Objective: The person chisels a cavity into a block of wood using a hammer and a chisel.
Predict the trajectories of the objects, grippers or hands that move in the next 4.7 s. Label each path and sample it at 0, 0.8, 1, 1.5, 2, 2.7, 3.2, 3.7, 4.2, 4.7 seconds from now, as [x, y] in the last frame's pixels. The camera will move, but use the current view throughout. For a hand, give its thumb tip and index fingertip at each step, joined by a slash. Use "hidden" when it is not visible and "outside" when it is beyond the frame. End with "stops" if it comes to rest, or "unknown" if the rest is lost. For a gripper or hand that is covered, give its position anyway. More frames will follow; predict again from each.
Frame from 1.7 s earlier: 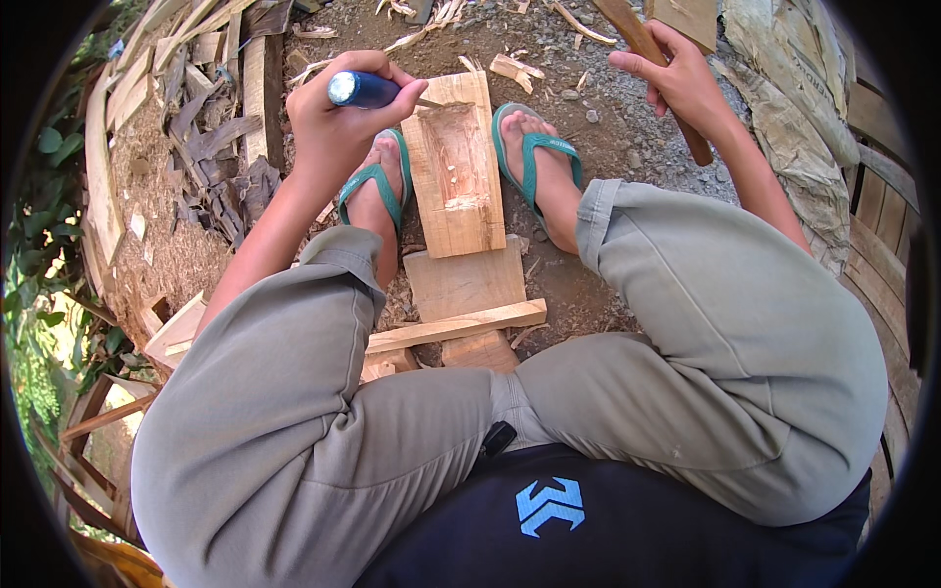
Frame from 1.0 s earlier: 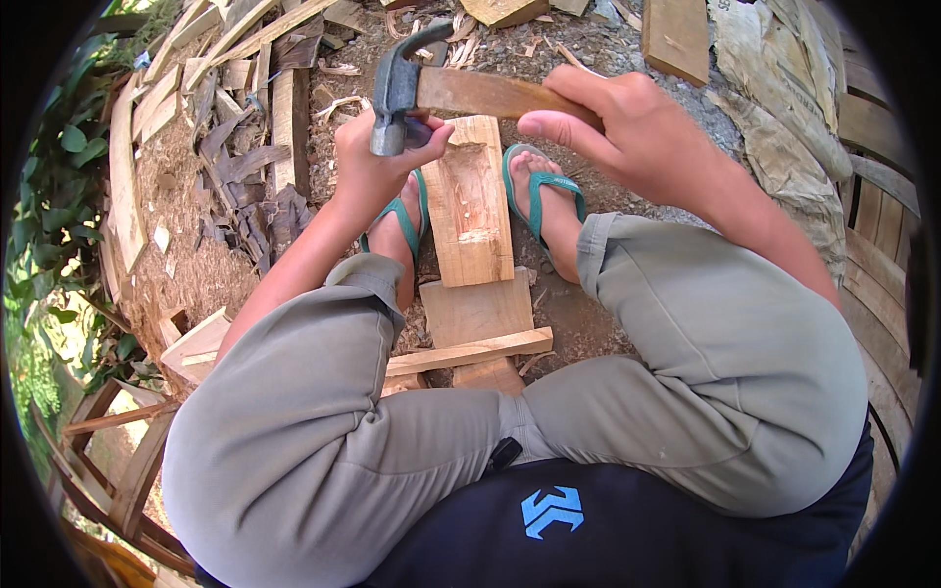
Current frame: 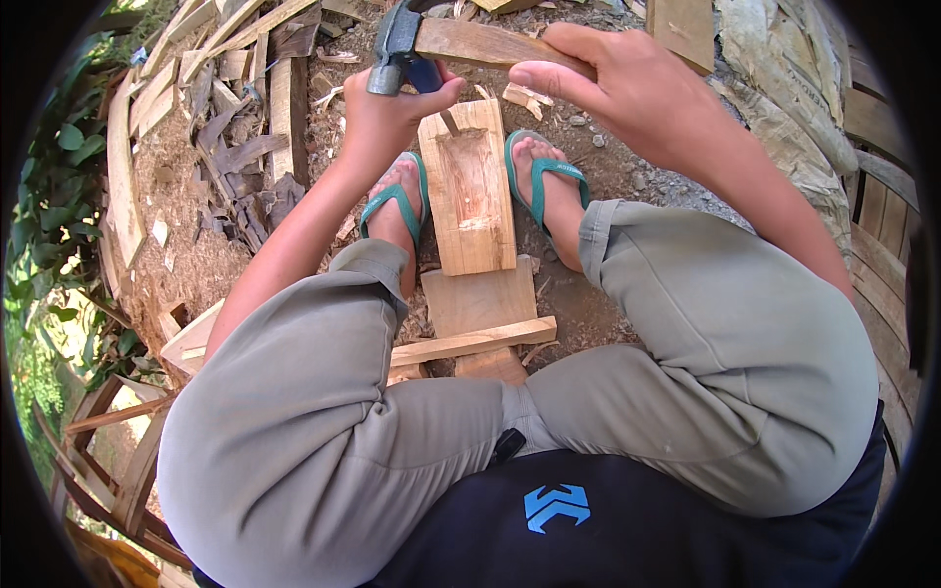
blue-handled chisel: [426, 79] [413, 102] [424, 104] [428, 85] [432, 74] [401, 90] [403, 94] [435, 81] [435, 75] [395, 91]
claw hammer with wooden handle: [507, 50] [509, 74] [514, 63] [528, 9] [519, 10] [550, 9] [534, 78] [516, 58] [507, 29] [569, 19]
left hand: [459, 83]/[441, 75] [434, 101]/[420, 95] [450, 107]/[434, 96] [455, 87]/[441, 78] [456, 76]/[442, 65] [431, 92]/[421, 88] [438, 100]/[427, 93] [458, 88]/[447, 80] [463, 83]/[447, 75] [417, 79]/[404, 80]
right hand: [520, 68]/[569, 65] [559, 115]/[542, 64] [570, 120]/[550, 59] [560, 68]/[552, 29] [541, 46]/[540, 15] [563, 33]/[549, 29] [570, 102]/[558, 58] [553, 82]/[545, 48] [535, 54]/[535, 39] [574, 35]/[569, 34]

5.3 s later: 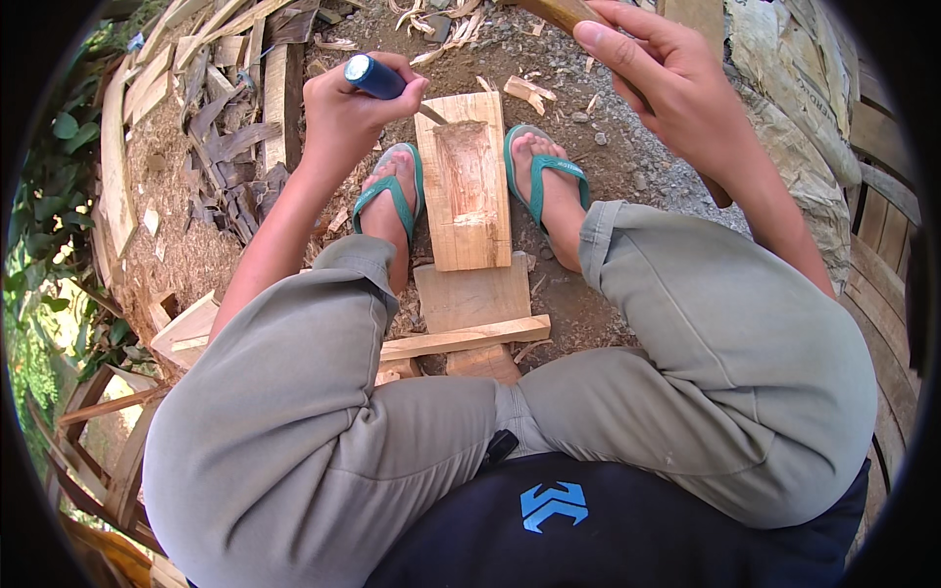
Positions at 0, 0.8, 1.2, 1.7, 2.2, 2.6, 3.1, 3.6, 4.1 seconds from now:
blue-handled chisel: [393, 88] [384, 93] [391, 79] [387, 80] [398, 93] [382, 92] [368, 87] [374, 88] [375, 85]
claw hammer with wooden handle: [585, 22] [559, 34] [624, 92] [611, 96] [608, 100] [606, 98] [608, 99] [604, 98] [593, 105]
left hand: [423, 85]/[411, 81] [413, 85]/[401, 83] [416, 76]/[405, 74] [417, 71]/[401, 75] [428, 91]/[410, 87] [413, 80]/[389, 82] [403, 72]/[382, 80] [409, 77]/[385, 80] [393, 68]/[376, 74]
right hand: [578, 28]/[559, 35] [573, 67]/[574, 47] [619, 116]/[619, 91] [611, 123]/[608, 100] [607, 126]/[602, 99] [604, 122]/[598, 93] stops

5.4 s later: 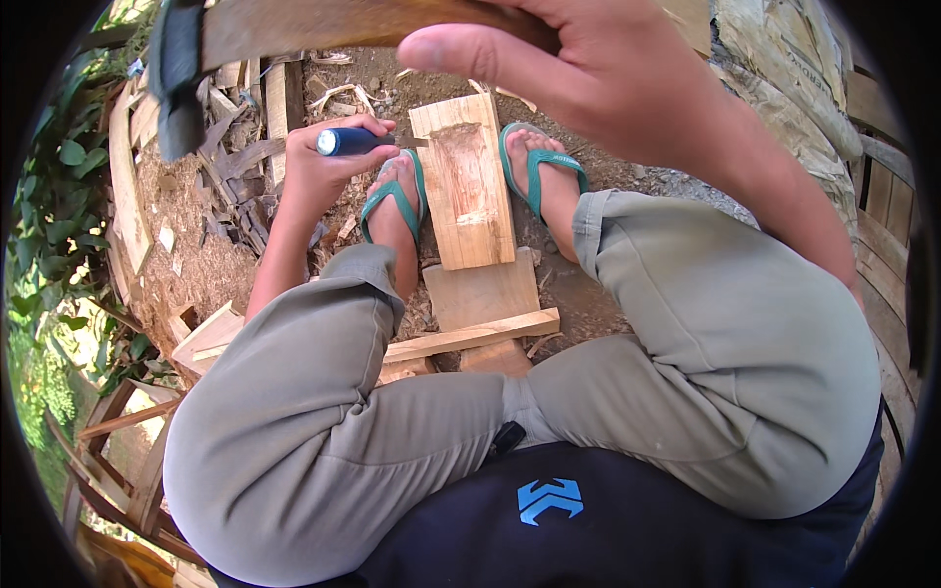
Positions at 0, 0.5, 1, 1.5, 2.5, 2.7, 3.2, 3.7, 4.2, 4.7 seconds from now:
blue-handled chisel: [370, 143] [365, 153] [366, 143] [371, 148] [301, 135] [292, 138] [279, 134] [291, 130] [291, 127] [290, 161]
claw hammer with wooden handle: [382, 15] [374, 119] [348, 93] [394, 110] [476, 95] [505, 83] [565, 98] [571, 94] [556, 85] [559, 137]
wood block with carved cavity: [466, 182] [466, 182] [466, 182] [466, 182] [467, 180] [471, 168] [496, 170] [493, 178] [488, 167] [483, 198]
left hand: [392, 149]/[386, 131] [383, 163]/[364, 127] [391, 150]/[379, 134] [395, 158]/[382, 129] [276, 125]/[270, 122] [265, 129]/[260, 128] [248, 130]/[247, 128] [268, 123]/[261, 117] [271, 121]/[263, 114] [271, 156]/[261, 146]
right hand: [427, 54]/[447, 40] [425, 151]/[415, 101] [389, 124]/[385, 76] [429, 129]/[443, 95] [474, 124]/[480, 92] [505, 113]/[517, 84] [558, 136]/[579, 101] [552, 135]/[567, 98] [544, 110]/[554, 83] [552, 159]/[564, 137]

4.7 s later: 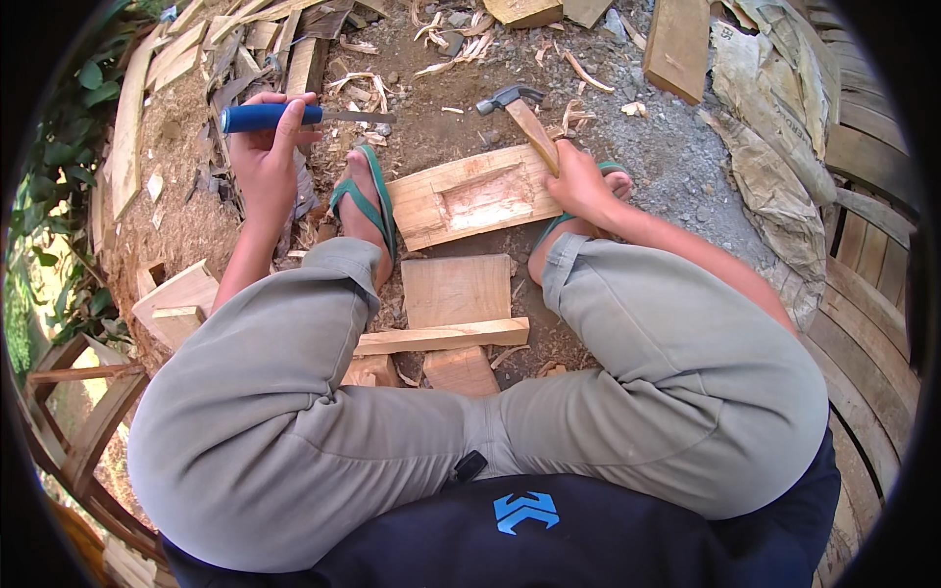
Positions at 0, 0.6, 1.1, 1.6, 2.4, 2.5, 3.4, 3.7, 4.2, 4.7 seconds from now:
blue-handled chisel: [310, 115] [361, 118] [379, 135] [388, 144] [473, 128] [479, 126] [492, 134] [498, 137] [501, 139] [520, 134]
claw hammer with wooden handle: [553, 156] [551, 146] [533, 151] [550, 137] [601, 143] [621, 130] [676, 155] [688, 160] [684, 161] [659, 155]
left hand: [296, 104]/[287, 95] [370, 122]/[363, 98] [390, 148]/[385, 119] [398, 155]/[396, 125] [475, 138]/[485, 112] [481, 139]/[492, 115] [497, 151]/[504, 122] [507, 154]/[511, 123] [512, 157]/[515, 126] [524, 152]/[533, 124]
right hand: [543, 175]/[558, 157] [535, 165]/[556, 149] [532, 174]/[544, 153] [531, 154]/[550, 133] [576, 156]/[588, 146] [591, 140]/[605, 135] [621, 144]/[632, 125] [632, 142]/[645, 124] [636, 152]/[650, 133] [665, 174]/[694, 181]

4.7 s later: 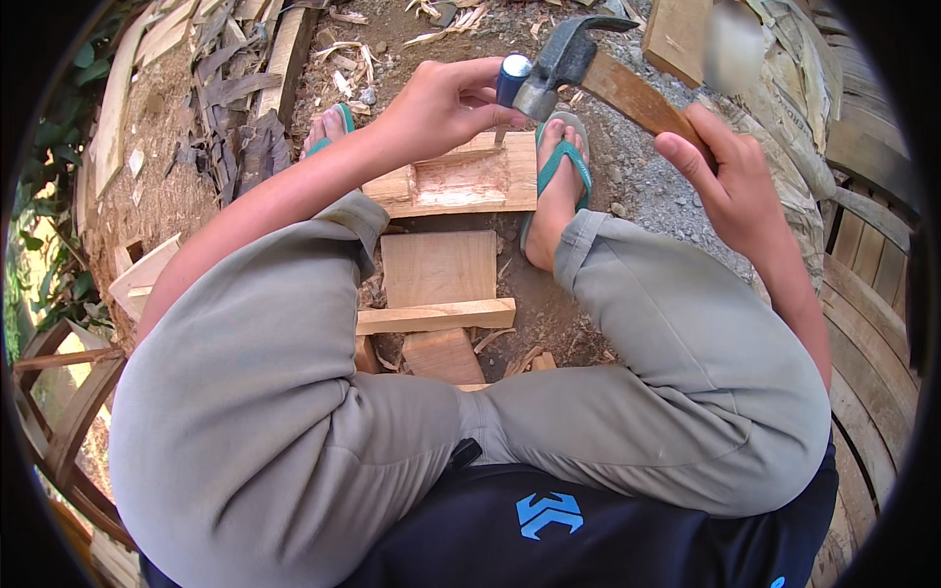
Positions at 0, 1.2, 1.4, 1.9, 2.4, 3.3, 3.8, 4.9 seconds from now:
blue-handled chisel: [509, 97] [513, 86] [513, 74] [516, 69] [531, 72] [521, 67] [514, 60] [522, 58]
claw hammer with wooden handle: [662, 118] [630, 60] [625, 64] [628, 46] [643, 72] [612, 18] [593, 19] [639, 44]
left hand: [513, 116]/[524, 87] [525, 90]/[529, 72] [524, 88]/[527, 69] [525, 79]/[529, 63] [540, 73]/[538, 58] [553, 62]/[544, 53] [544, 38]/[530, 40] [540, 54]/[532, 51]
right hand: [669, 135]/[698, 148] [644, 59]/[658, 89] [634, 56]/[650, 89] [637, 9]/[670, 69] [623, 19]/[678, 82] [536, 18]/[550, 0] outside [642, 71]/[642, 53]

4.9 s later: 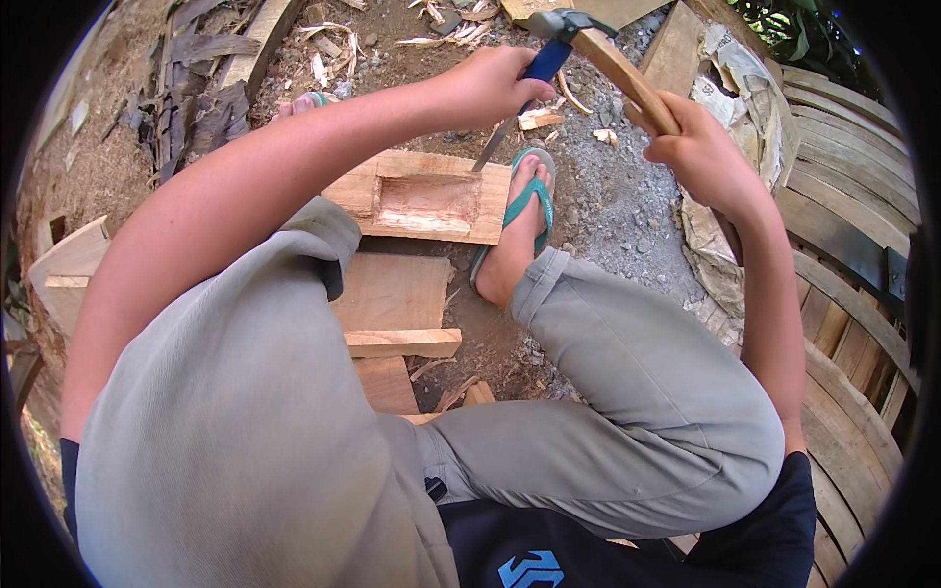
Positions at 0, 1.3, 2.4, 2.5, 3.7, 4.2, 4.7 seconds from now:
blue-handled chisel: [528, 91] [524, 95] [512, 91] [512, 90] [502, 90] [495, 83] [497, 97]
claw hammer with wooden handle: [656, 113] [637, 60] [651, 101] [658, 92] [636, 72] [571, 57] [571, 64]
left hand: [549, 93]/[538, 86] [555, 96]/[540, 92] [539, 78]/[529, 83] [539, 77]/[529, 82] [525, 73]/[515, 78] [517, 65]/[505, 67] [514, 84]/[507, 79]
right hand: [652, 138]/[654, 121] [602, 63]/[580, 54] [649, 109]/[643, 96] [652, 116]/[643, 102] [588, 72]/[603, 75] [531, 54]/[541, 57] [512, 46]/[517, 54]

